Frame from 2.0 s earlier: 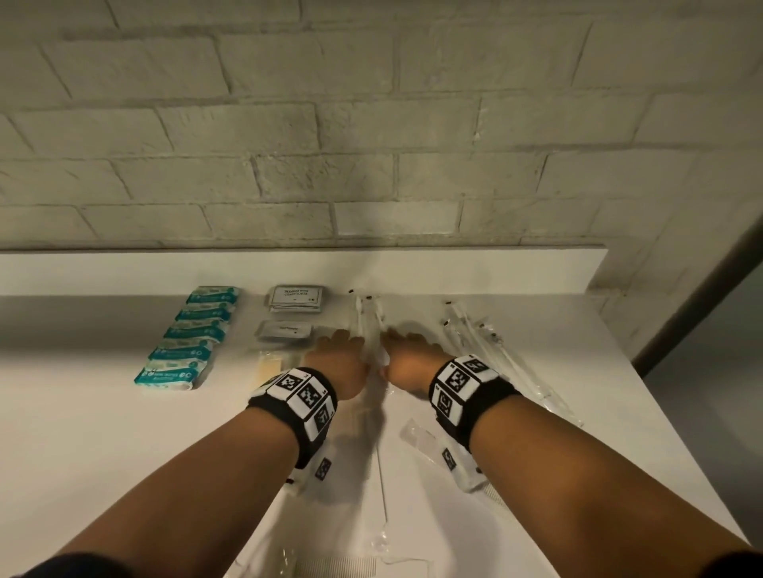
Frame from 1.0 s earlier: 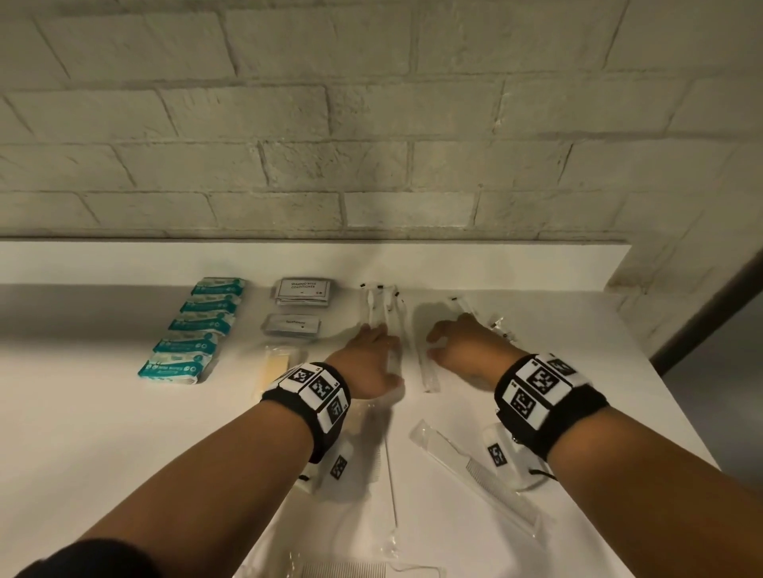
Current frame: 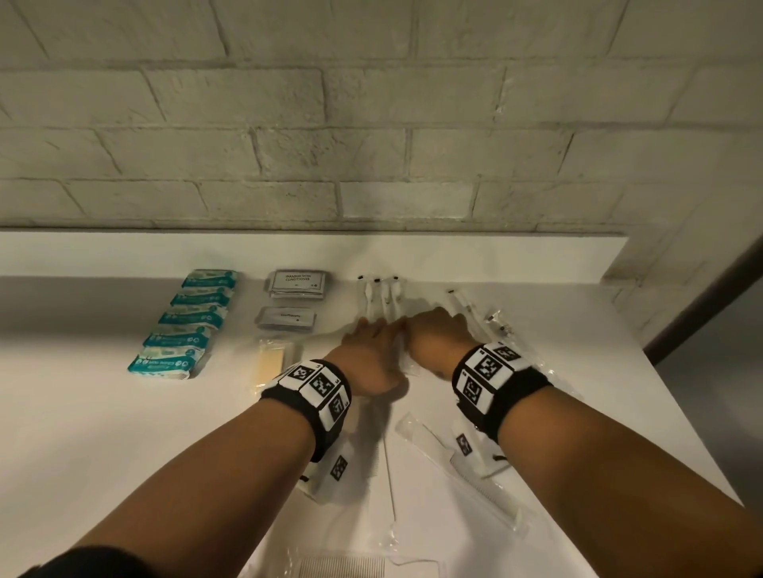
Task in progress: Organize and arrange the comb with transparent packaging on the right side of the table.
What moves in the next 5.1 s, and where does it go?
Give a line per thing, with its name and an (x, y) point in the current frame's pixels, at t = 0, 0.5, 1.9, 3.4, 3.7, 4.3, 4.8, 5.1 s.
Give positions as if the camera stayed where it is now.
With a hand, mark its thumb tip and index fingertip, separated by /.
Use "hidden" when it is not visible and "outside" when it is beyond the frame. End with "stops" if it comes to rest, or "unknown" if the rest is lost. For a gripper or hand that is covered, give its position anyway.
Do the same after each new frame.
white comb in clear wrapper: (463, 473) (463, 473) (463, 473) (463, 473) (463, 473) (456, 532) (454, 564) outside
white comb in clear wrapper: (379, 477) (379, 477) (379, 477) (379, 477) (379, 477) (358, 484) (254, 511) (238, 564)
wrapped white toothbrush: (472, 318) (475, 320) (415, 318) stops
wrapped white toothbrush: (525, 348) hidden (520, 343) (435, 324) stops
left hand: (405, 376)/(401, 318) (408, 364)/(409, 331) (426, 359)/(427, 330) (398, 341)/(380, 297) (398, 339)/(381, 296) (362, 483)/(364, 446) (248, 545)/(274, 474) outside/(242, 522)
right hand: (423, 336)/(412, 336) (486, 320)/(500, 342) (526, 364)/(528, 348) (437, 336)/(432, 298) (442, 325)/(447, 294) (461, 516)/(471, 470) (493, 508)/(482, 470) (417, 520)/(407, 501)

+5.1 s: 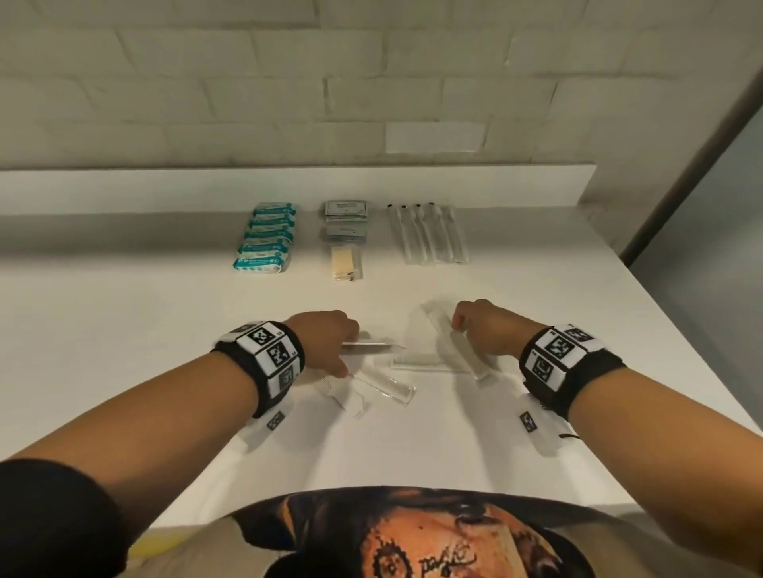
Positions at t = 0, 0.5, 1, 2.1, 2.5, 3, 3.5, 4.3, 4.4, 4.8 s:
white comb in clear wrapper: (459, 342) (470, 333) (435, 353) (581, 295) (549, 290) (576, 282) (547, 245) (525, 248) (526, 248) (535, 246)
white comb in clear wrapper: (364, 344) (359, 323) (328, 375) (560, 274) (538, 324) (516, 260) (525, 256) (512, 246) stops
white comb in clear wrapper: (427, 362) (446, 354) (424, 362) (542, 357) (582, 356) (582, 356) (582, 356) (582, 356) (582, 356) (591, 363)
white comb in clear wrapper: (379, 380) (370, 344) (345, 393) (485, 377) (529, 372) stops
white comb in clear wrapper: (342, 396) (342, 396) (352, 381) (511, 356) (568, 347) stops
left hand: (349, 372)/(350, 341) (340, 352)/(347, 327) (309, 397)/(305, 377) (590, 300)/(590, 287) (578, 290)/(555, 297) (520, 260)/(513, 258) (531, 233)/(532, 227) (524, 273)/(503, 252) (523, 273)/(502, 254) (524, 271)/(505, 260)
right hand: (467, 331)/(458, 326) (459, 345)/(468, 319) (445, 378)/(446, 350) (581, 259)/(583, 253) (556, 258)/(553, 250) (566, 248)/(560, 240) (556, 214)/(550, 201) (537, 263)/(520, 239) (535, 264)/(521, 238) (564, 317)/(543, 283)

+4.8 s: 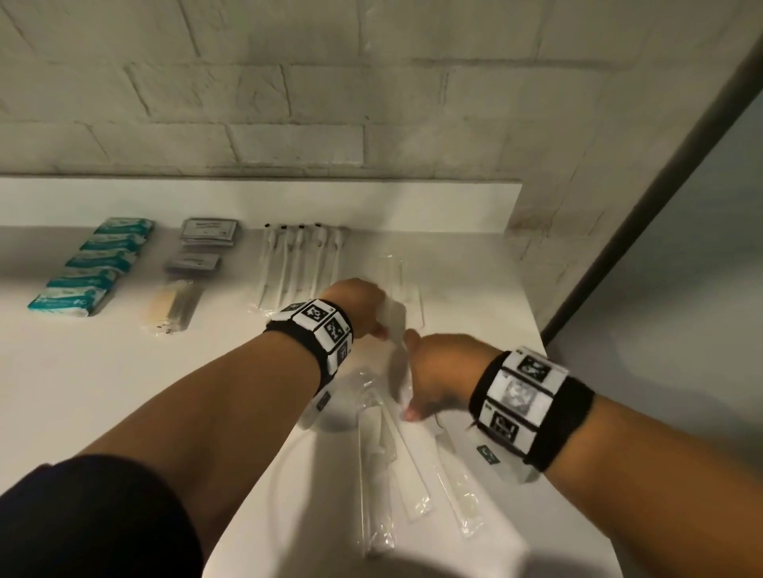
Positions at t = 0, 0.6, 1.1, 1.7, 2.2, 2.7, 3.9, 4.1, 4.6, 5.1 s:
white comb in clear wrapper: (392, 290) (389, 287) (389, 272) stops
white comb in clear wrapper: (451, 471) (427, 379) (449, 336) (446, 307) (445, 300) (445, 300) hidden hidden hidden hidden
white comb in clear wrapper: (374, 474) (374, 474) (374, 474) (374, 474) (416, 444) (482, 304) (499, 286) stops
white comb in clear wrapper: (405, 455) (405, 455) (405, 455) (405, 455) (405, 455) (405, 455) (435, 425) (434, 405) (426, 394) (506, 326)
left hand: (388, 333)/(377, 311) (386, 334)/(385, 311) (418, 322)/(407, 297) (414, 323)/(409, 299) (413, 322)/(407, 294) (425, 304)/(422, 275) (445, 305)/(446, 291) stops
right hand: (405, 416)/(405, 353) (434, 358)/(444, 344) (441, 341)/(459, 316) (441, 317)/(438, 279) (433, 414)/(403, 409) (486, 311)/(492, 314) (457, 391)/(442, 380) (477, 402)/(453, 375) (474, 381)/(446, 383) (511, 297)/(499, 295)

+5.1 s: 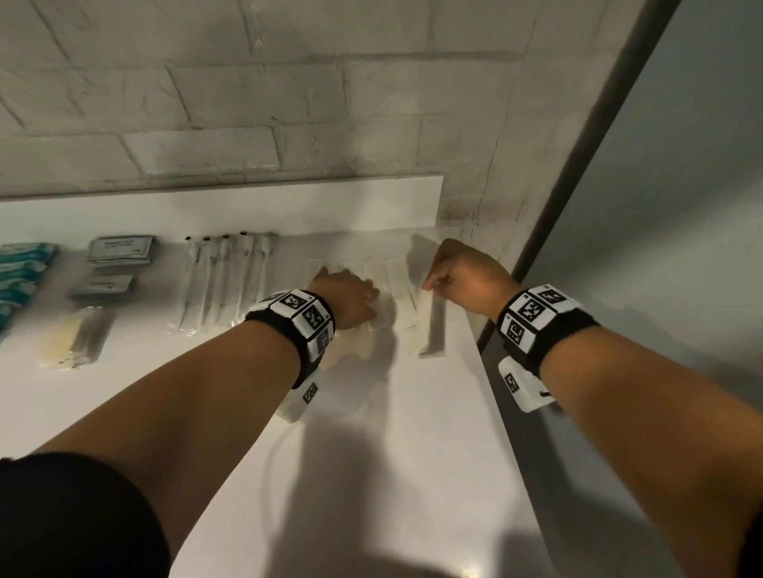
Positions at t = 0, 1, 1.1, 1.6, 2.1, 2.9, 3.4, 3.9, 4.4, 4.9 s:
white comb in clear wrapper: (434, 319) (439, 296) (439, 294) (440, 297) (421, 293) (429, 278) stops
left hand: (374, 308)/(375, 291) (416, 314)/(404, 278) (417, 317)/(406, 280) (418, 318)/(412, 286) (388, 316)/(381, 281) (351, 322)/(349, 295) (310, 326)/(311, 297) (322, 334)/(319, 298) (339, 339)/(350, 299) (364, 340)/(380, 298)
right hand: (438, 289)/(427, 289) (434, 291)/(426, 260) (439, 303)/(431, 274) (440, 320)/(433, 287) (418, 320)/(407, 292) (389, 324)/(372, 307) (367, 331)/(342, 306) (371, 341)/(341, 310) (392, 327)/(379, 309) (418, 326)/(404, 307)

